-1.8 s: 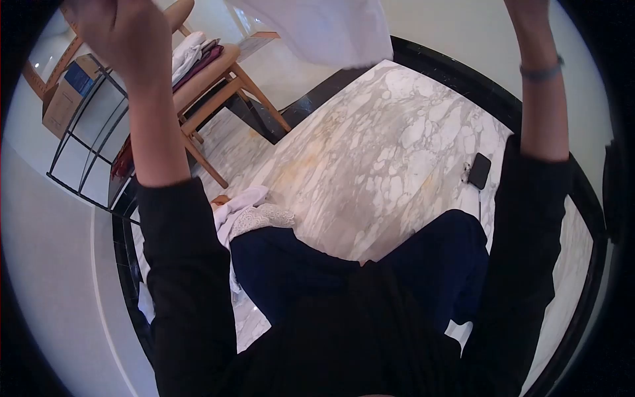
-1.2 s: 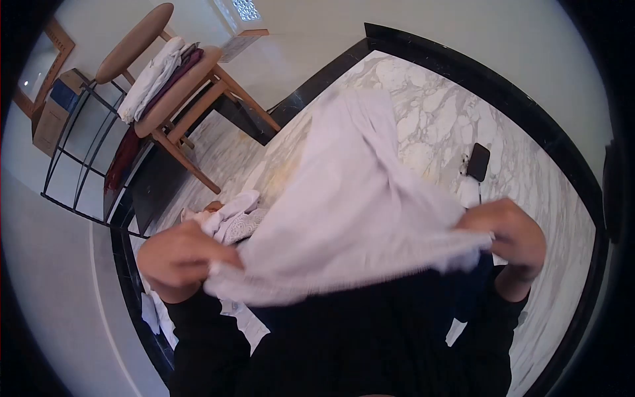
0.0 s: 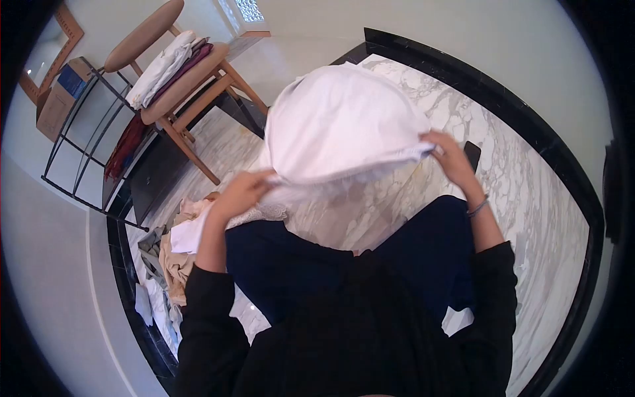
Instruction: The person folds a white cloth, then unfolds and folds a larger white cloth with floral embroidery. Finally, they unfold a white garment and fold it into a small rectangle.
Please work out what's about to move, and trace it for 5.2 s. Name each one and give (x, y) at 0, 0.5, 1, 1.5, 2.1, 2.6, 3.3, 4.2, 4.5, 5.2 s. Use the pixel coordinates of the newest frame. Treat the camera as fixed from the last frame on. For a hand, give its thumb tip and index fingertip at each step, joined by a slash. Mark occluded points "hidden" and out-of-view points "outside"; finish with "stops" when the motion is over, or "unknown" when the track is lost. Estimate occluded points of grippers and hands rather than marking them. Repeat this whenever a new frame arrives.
white trousers with elastic waistband: (342, 124) (353, 146) (348, 136) (346, 138) (341, 135) (337, 135) (338, 136) (340, 135) (336, 134) (344, 131)
black phone: (472, 155) (472, 155) (472, 155) (472, 155) (472, 155) (472, 155) (477, 162) (524, 281) stops
left hand: (272, 185)/(278, 175) (322, 218)/(320, 215) (320, 176)/(322, 171) (327, 173)/(320, 175) (350, 188)/(345, 185) (344, 202)/(337, 195) (341, 212)/(333, 207) (338, 215)/(341, 208) (335, 206)/(344, 207) (337, 199)/(340, 202)
right hand: (431, 152)/(426, 139) (416, 202)/(416, 199) (403, 180)/(401, 165) (377, 178)/(379, 172) (388, 164)/(394, 163) (429, 155)/(433, 149) (472, 175)/(487, 171) (507, 257)/(519, 252) (493, 210)/(500, 206) (380, 196)/(380, 175)

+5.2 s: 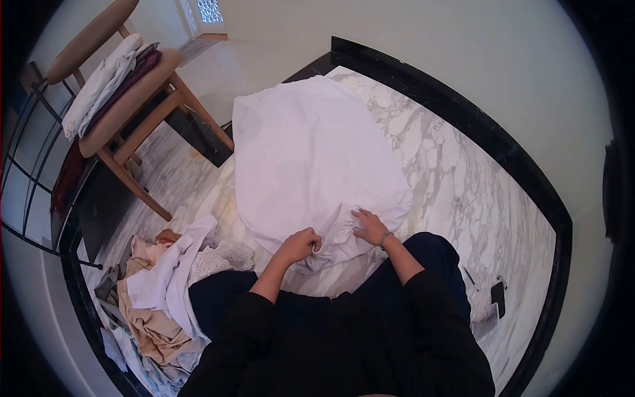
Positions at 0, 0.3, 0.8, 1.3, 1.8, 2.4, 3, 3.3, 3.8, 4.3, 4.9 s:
left hand: (311, 246)/(315, 250) (309, 247)/(314, 250) (311, 248)/(322, 250) (318, 245)/(325, 245) (326, 250)/(327, 243) (319, 233)/(312, 225) (333, 251)/(337, 243) (322, 229)/(323, 219) (325, 229)/(320, 216) (332, 235)/(320, 226) (332, 240)/(319, 233)
right hand: (355, 234)/(353, 212) (359, 225)/(362, 204) (362, 220)/(361, 208) (351, 223)/(355, 220) (351, 218)/(358, 204) (376, 209)/(374, 203) (360, 209)/(349, 210) (333, 231)/(329, 213) (329, 238)/(332, 216) (325, 243)/(332, 226) (326, 249)/(335, 235)

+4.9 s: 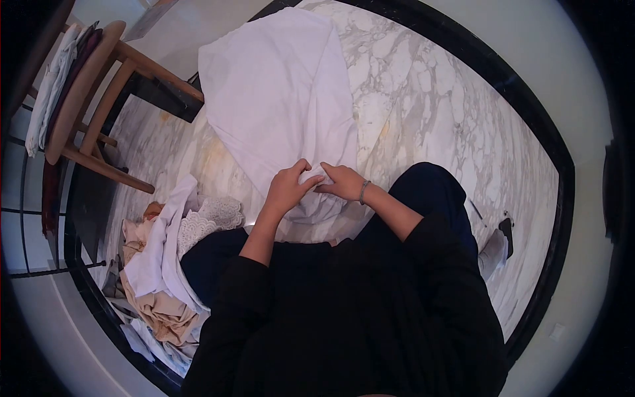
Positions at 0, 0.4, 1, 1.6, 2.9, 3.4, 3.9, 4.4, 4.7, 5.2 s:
white trousers with elastic waistband: (286, 107) (274, 102) (289, 158) (372, 224) (403, 216) (414, 149) (417, 238) (385, 104) (417, 201) (350, 61)
left hand: (322, 179)/(306, 172) (313, 180)/(306, 163) (321, 199)/(324, 183) (359, 226)/(368, 217) (296, 217)/(296, 206) (204, 206)/(205, 198) (269, 279)/(276, 270) (178, 194)/(177, 180) (272, 252)/(273, 235) (135, 146)/(132, 122)
right hand: (316, 190)/(324, 172) (324, 168)/(327, 155) (522, 210)/(534, 154) unknown

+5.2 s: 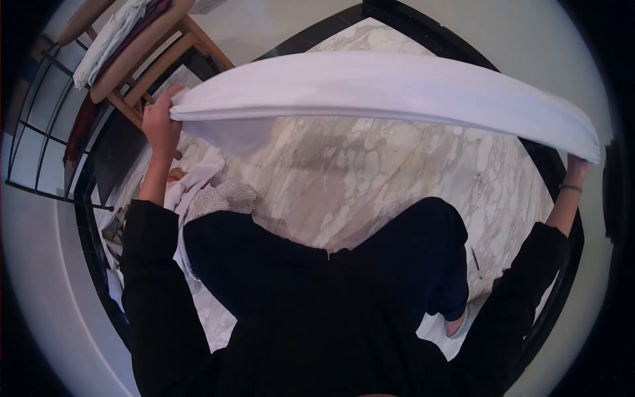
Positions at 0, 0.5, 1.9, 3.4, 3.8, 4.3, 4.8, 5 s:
white trousers with elastic waistband: (382, 87) (369, 144) (345, 132) (346, 150) (321, 146) (314, 145) (318, 147) (322, 147)
left hand: (180, 111)/(183, 89) (236, 172)/(243, 156) (276, 169)/(280, 157) (258, 148)/(257, 139) (245, 131)/(257, 141) (257, 137)/(252, 133) (254, 146)/(244, 140) (256, 148)/(247, 141)
right hand: (591, 141)/(585, 127) (513, 189)/(518, 185) (304, 151)/(286, 138) (452, 91)/(452, 82) (282, 174)/(267, 159) (339, 148)/(345, 127) (371, 154)/(385, 138) (384, 157)/(412, 150)

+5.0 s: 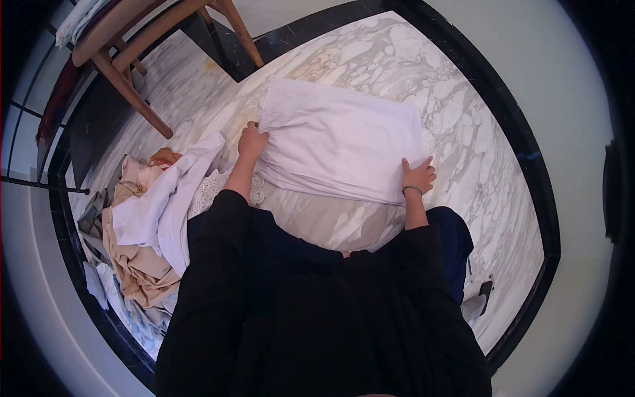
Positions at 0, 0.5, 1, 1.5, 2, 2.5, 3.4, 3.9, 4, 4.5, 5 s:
white trousers with elastic waistband: (342, 142) (348, 146) (326, 140) (321, 141) (323, 148) (324, 161) (337, 128) (337, 141) (337, 141) (343, 127) (341, 143)
left hand: (267, 134)/(255, 125) (293, 140)/(286, 132) (284, 119)/(284, 136) (298, 143)/(292, 138) (300, 154)/(297, 148) (297, 148)/(293, 154) (310, 129)/(308, 125) (305, 149)/(301, 145) (306, 147)/(301, 147) (305, 123)/(305, 127) (309, 134)/(299, 120)
right hand: (403, 161)/(430, 157) (422, 139)/(417, 139) (282, 159)/(290, 138) (320, 154)/(329, 133) (335, 152)/(343, 135) (362, 158)/(364, 159) (378, 142)/(374, 140) (366, 159)/(370, 161) (367, 158)/(372, 161) (384, 139)/(385, 145) (368, 137)/(387, 131)

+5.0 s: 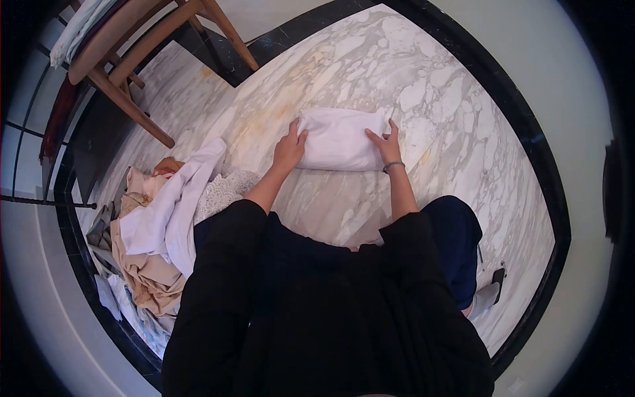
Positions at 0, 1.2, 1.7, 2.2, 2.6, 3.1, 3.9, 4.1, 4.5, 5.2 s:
white trousers with elastic waistband: (341, 139) (335, 147) (337, 149) (336, 145) (339, 146) (340, 147) (344, 156) (338, 155) stops
left hand: (308, 132)/(297, 119) (304, 135)/(298, 135) (332, 154)/(336, 136) (332, 151)/(326, 129) (329, 142)/(319, 122) (322, 142)/(316, 123) (340, 151)/(333, 130) (337, 150)/(327, 130) (337, 148)/(326, 128) (326, 143)/(316, 126)
right hand: (367, 131)/(387, 123) (374, 137)/(381, 132) (342, 151)/(348, 130) (342, 138)/(358, 122) (359, 131)/(375, 118) (358, 136)/(376, 119) (353, 143)/(374, 125) (344, 144)/(363, 126) unknown

